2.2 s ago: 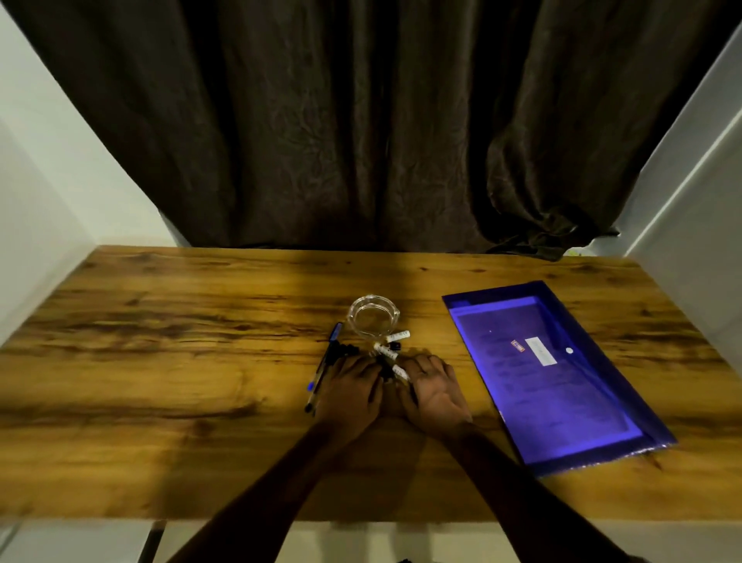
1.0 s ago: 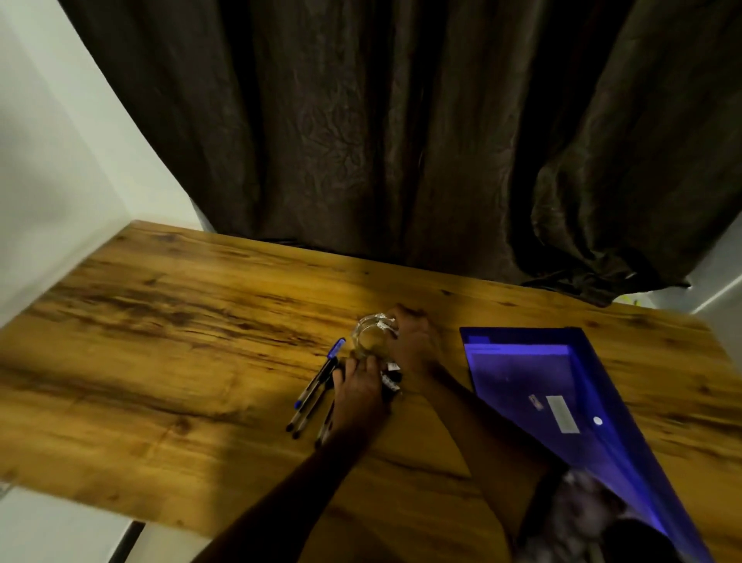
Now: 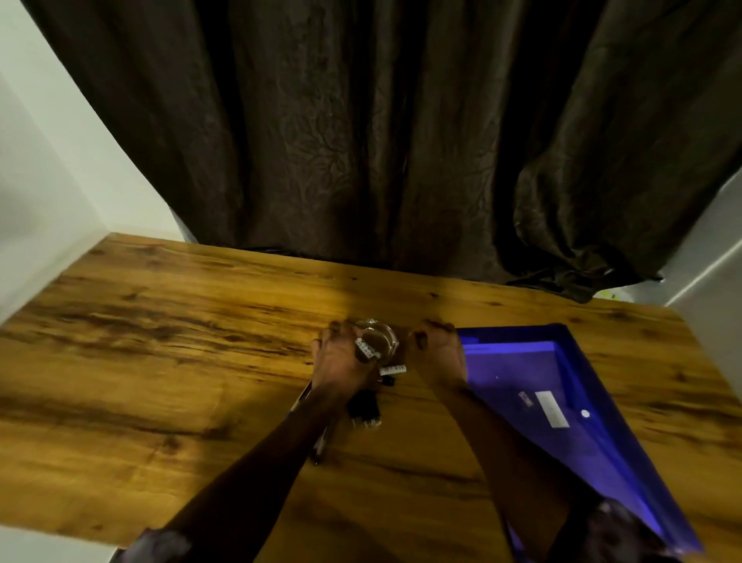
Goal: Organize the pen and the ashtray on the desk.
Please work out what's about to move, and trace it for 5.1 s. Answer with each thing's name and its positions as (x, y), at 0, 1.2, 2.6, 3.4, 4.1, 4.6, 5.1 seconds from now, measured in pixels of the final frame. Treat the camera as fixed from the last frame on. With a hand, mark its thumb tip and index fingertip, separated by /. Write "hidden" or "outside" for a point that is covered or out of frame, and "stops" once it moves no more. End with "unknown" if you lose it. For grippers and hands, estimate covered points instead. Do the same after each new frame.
small white labelled block: (393, 369) (398, 364) (375, 334) hidden hidden hidden hidden
small black USB dongle: (387, 381) (387, 381) (387, 381) (395, 380) (396, 328) (434, 364) (434, 364)
left hand: (379, 356)/(358, 332) (381, 349)/(368, 323) (352, 351)/(353, 340) (355, 357)/(344, 330) (345, 356)/(343, 342) (351, 354)/(346, 326) (356, 351)/(361, 334)
right hand: (410, 336)/(412, 343) (369, 367)/(386, 352) (377, 350)/(357, 309) (392, 386)/(394, 376) (389, 324)/(392, 322) (388, 324)/(386, 323) (402, 342)/(401, 336)

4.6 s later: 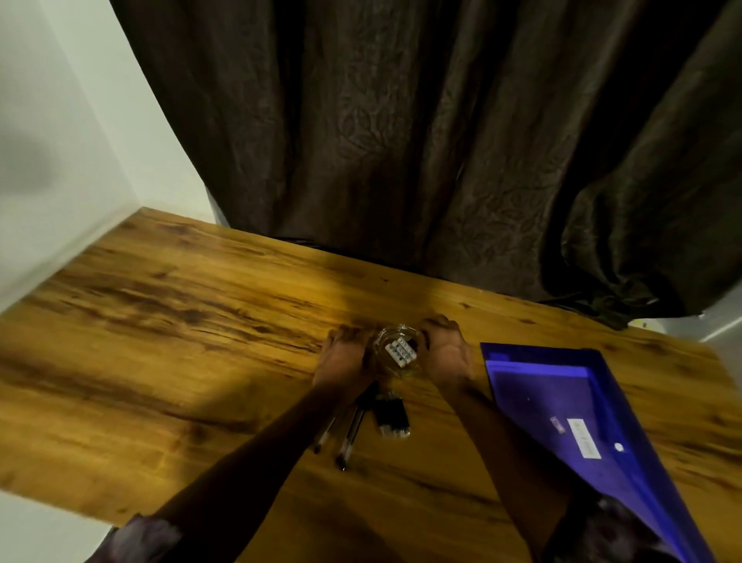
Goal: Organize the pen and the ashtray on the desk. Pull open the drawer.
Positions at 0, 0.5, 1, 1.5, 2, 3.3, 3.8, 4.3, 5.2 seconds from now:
clear glass ashtray: (399, 349) (408, 351) (447, 379) (454, 374) (450, 384) stops
left hand: (384, 359)/(379, 329) (389, 358)/(393, 339) (428, 382)/(429, 359) (378, 394)/(373, 368) (372, 430)/(362, 395) outside outside outside outside
right hand: (421, 332)/(418, 330) (433, 352)/(432, 345) (471, 379)/(473, 373) (421, 404)/(418, 387) (389, 435)/(392, 411) outside outside outside outside

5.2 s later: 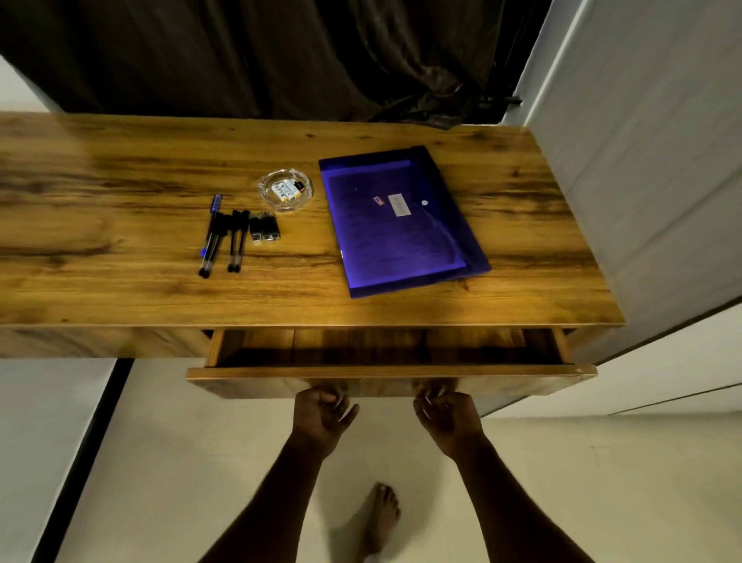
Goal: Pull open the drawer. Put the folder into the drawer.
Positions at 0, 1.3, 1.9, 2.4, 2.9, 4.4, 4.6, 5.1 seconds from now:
wooden desk drawer: (391, 364) (385, 418) (389, 438) (389, 464) (388, 454) (394, 456) stops
left hand: (335, 405)/(338, 396) (344, 451)/(349, 421) (329, 479)/(342, 459) (332, 525)/(341, 505) (333, 533)/(341, 507) (358, 419)/(361, 416) (348, 351)/(352, 345) (340, 268)/(346, 273)
right hand: (432, 405)/(433, 396) (377, 436)/(381, 427) (397, 472)/(385, 465) (386, 522)/(377, 516) (389, 528)/(386, 528) (395, 406)/(391, 405) (403, 331)/(401, 326) (451, 250)/(471, 232)

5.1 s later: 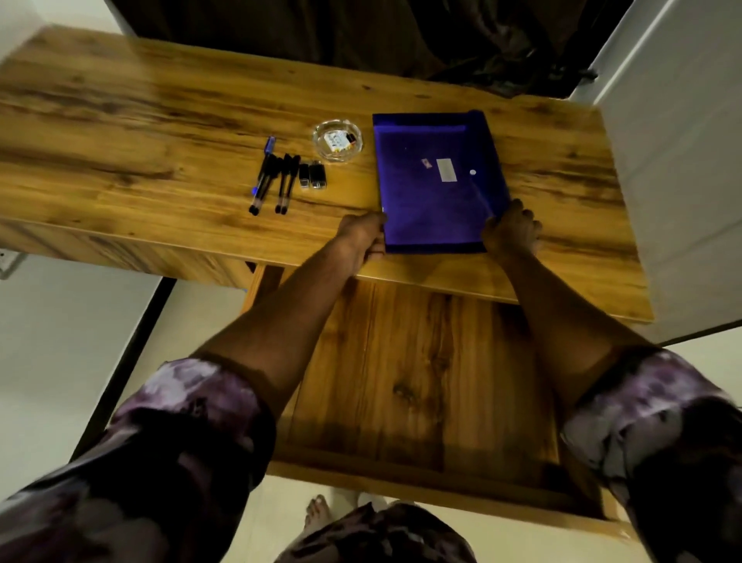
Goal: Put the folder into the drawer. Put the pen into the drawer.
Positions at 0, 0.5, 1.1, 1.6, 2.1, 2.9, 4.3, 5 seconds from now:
purple plastic folder: (439, 182) (439, 202) (404, 323) (353, 460) (414, 431) (497, 396) (397, 266) (397, 266)
left hand: (384, 221)/(389, 227) (386, 243)/(384, 238) (331, 298)/(343, 299) (273, 405)/(283, 409) (344, 412)/(351, 377) (437, 409)/(427, 372) (403, 356)/(411, 340) (240, 198)/(245, 198)
right hand: (493, 222)/(517, 208) (485, 248)/(487, 242) (483, 343)/(463, 318) (446, 407)/(427, 385) (488, 399)/(491, 378) (526, 420)/(524, 386) (484, 329)/(490, 333) (285, 213)/(294, 210)

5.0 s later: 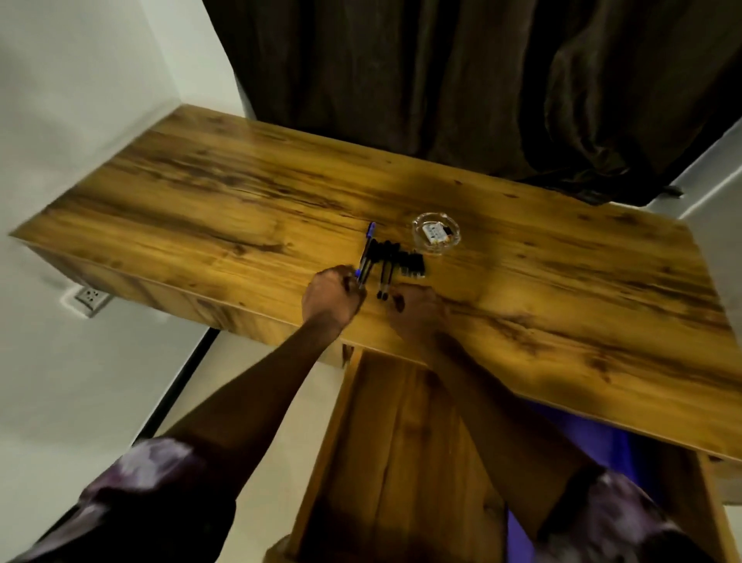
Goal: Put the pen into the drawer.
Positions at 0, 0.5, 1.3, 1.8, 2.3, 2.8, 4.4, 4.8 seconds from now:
blue-capped ballpoint pen: (365, 248) (365, 241) (366, 249) (362, 254) (361, 256) (356, 255) (340, 482) (328, 483)
black ballpoint pen: (368, 265) (368, 265) hidden hidden hidden (377, 254) (382, 492) (365, 485)
left hand: (354, 285)/(356, 284) (370, 256)/(350, 255) (362, 265)/(355, 260) (361, 276)/(353, 278) (363, 269)/(347, 267) (356, 272)/(345, 268) (382, 442)/(378, 427) (368, 442)/(367, 429)
right hand: (389, 301)/(393, 296) (393, 287)/(397, 290) (383, 289)/(387, 274) (371, 275)/(374, 272) (377, 260)/(387, 252) (373, 253)/(378, 261) (382, 468)/(392, 444) (373, 463)/(376, 450)

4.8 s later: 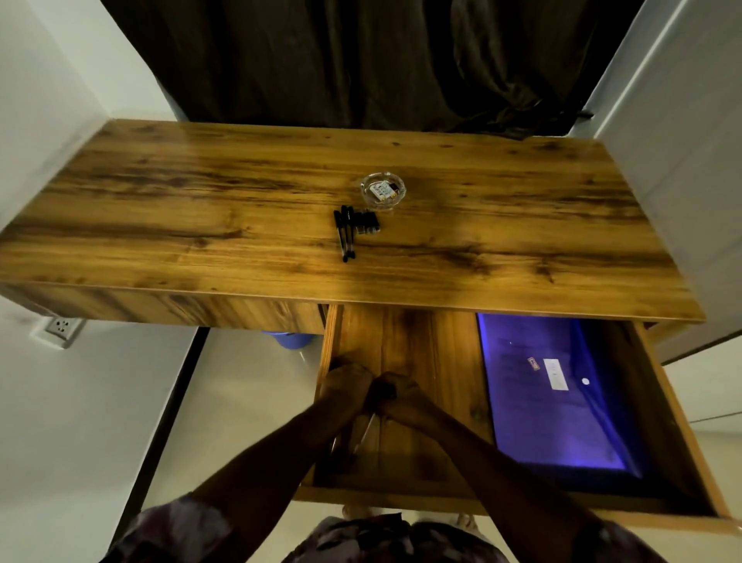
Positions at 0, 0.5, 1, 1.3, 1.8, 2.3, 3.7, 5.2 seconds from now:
black ballpoint pen: (352, 231) (352, 231) (352, 231) (352, 231) (352, 231) (352, 231) (376, 234) (400, 390)
black ballpoint pen: (341, 236) (341, 236) (341, 236) (341, 236) (341, 236) (341, 236) (337, 232) (376, 373)
left hand: (362, 388)/(359, 378) (361, 381)/(360, 371) (362, 372)/(364, 362) (355, 363)/(357, 355) (345, 350)/(363, 342) (339, 269)/(347, 261) (335, 239)/(327, 238) (379, 373)/(389, 371)
right hand: (370, 403)/(370, 392) (370, 399)/(375, 384) (365, 399)/(361, 395) (365, 398)/(364, 378) (355, 391)/(356, 397) (363, 281)/(360, 273) (367, 234)/(366, 243) (395, 374)/(393, 349)

